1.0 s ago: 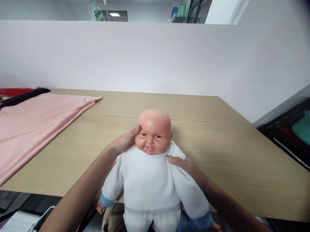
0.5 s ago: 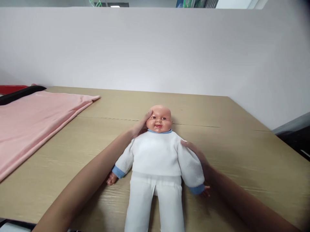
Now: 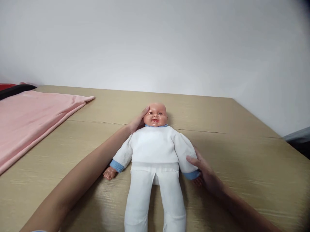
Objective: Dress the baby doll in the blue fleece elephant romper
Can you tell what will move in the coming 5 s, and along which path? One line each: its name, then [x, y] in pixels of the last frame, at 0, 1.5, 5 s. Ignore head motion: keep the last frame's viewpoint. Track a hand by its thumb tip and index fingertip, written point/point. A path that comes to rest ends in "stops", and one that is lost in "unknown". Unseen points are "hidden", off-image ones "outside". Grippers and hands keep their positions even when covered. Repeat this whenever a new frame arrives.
baby doll in white outfit: [155, 157] [154, 153] [152, 191]

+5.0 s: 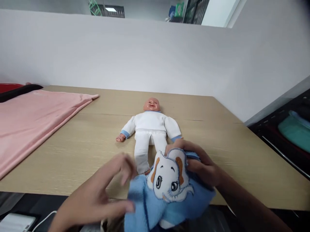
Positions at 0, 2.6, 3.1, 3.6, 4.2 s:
blue fleece elephant romper: [167, 190] [163, 121] [165, 155] [156, 184] [152, 171]
left hand: [131, 208]/[123, 188] [158, 120]/[157, 118] [147, 144]/[146, 138] [138, 181]/[137, 172] [138, 167]/[139, 150]
right hand: [185, 165]/[173, 163] [162, 121]/[157, 107] [161, 139]/[168, 142] unknown

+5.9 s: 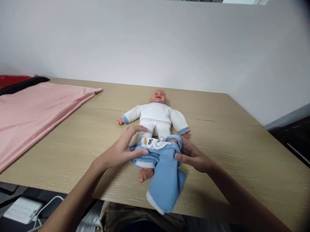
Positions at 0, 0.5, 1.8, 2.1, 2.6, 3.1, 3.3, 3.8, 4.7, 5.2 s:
blue fleece elephant romper: [160, 162] [170, 167] [165, 157] [165, 154] [173, 160] [177, 172] [177, 170] [173, 165] [166, 156] [159, 154]
left hand: [148, 151]/[148, 134] [167, 160]/[165, 148] [157, 161]/[164, 159] [162, 153]/[165, 156] [173, 160]/[173, 153] [169, 166]/[172, 156] [169, 167]/[171, 156] [170, 164]/[172, 156] [170, 171]/[165, 151] [147, 159]/[142, 156]

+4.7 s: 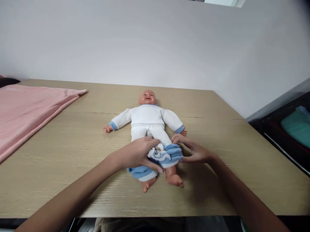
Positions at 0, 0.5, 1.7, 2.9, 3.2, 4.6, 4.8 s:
blue fleece elephant romper: [160, 159] [153, 157] [147, 139] [150, 145] [150, 141] [155, 143] [156, 142]
left hand: [164, 175]/[159, 153] [140, 165]/[134, 162] [134, 128]/[135, 126] [135, 125]/[137, 123] [136, 117]/[136, 119] [136, 126]/[141, 126] [137, 126]/[138, 125]
right hand: [177, 160]/[173, 150] [167, 139]/[166, 140] [162, 128]/[165, 132] [168, 130]/[168, 130] [165, 119]/[165, 122] [170, 124]/[166, 125] [172, 123]/[169, 124]

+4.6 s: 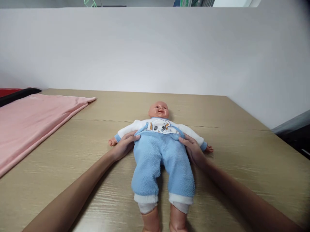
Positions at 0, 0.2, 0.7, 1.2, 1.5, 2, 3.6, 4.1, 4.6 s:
baby doll in white outfit: [160, 143] [160, 143] [160, 143] [160, 143] [157, 141] [152, 141] [154, 141] [154, 141] [161, 142]
blue fleece elephant romper: [161, 157] [162, 156] [162, 157] [161, 156] [160, 156] [157, 155] [161, 158] [166, 161] [167, 160]
left hand: [141, 137]/[146, 136] [141, 136]/[143, 135] [138, 130]/[137, 137] [134, 127]/[133, 131] [135, 130]/[135, 130] [140, 142]/[143, 143] unknown
right hand: [178, 136]/[174, 135] [181, 134]/[178, 135] [185, 131]/[181, 137] [177, 125]/[175, 124] [134, 125]/[130, 124] [134, 121]/[124, 121] [142, 119]/[143, 118] [148, 123]/[151, 122] [152, 125]/[154, 123]

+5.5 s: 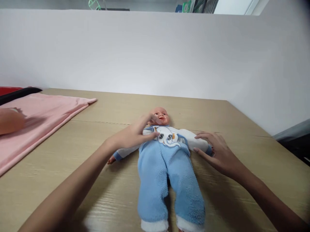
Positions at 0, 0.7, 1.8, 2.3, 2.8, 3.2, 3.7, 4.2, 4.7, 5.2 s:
left hand: [160, 135]/[161, 126] [188, 141]/[187, 139] [183, 133]/[181, 133] [177, 127]/[176, 128] [171, 127]/[175, 128] [171, 127]/[173, 127] [187, 141]/[184, 139] [151, 135]/[146, 140] [141, 145]/[141, 146] [139, 154]/[139, 156]
right hand: [195, 148]/[195, 139] [200, 137]/[209, 126] [191, 138]/[187, 141] unknown

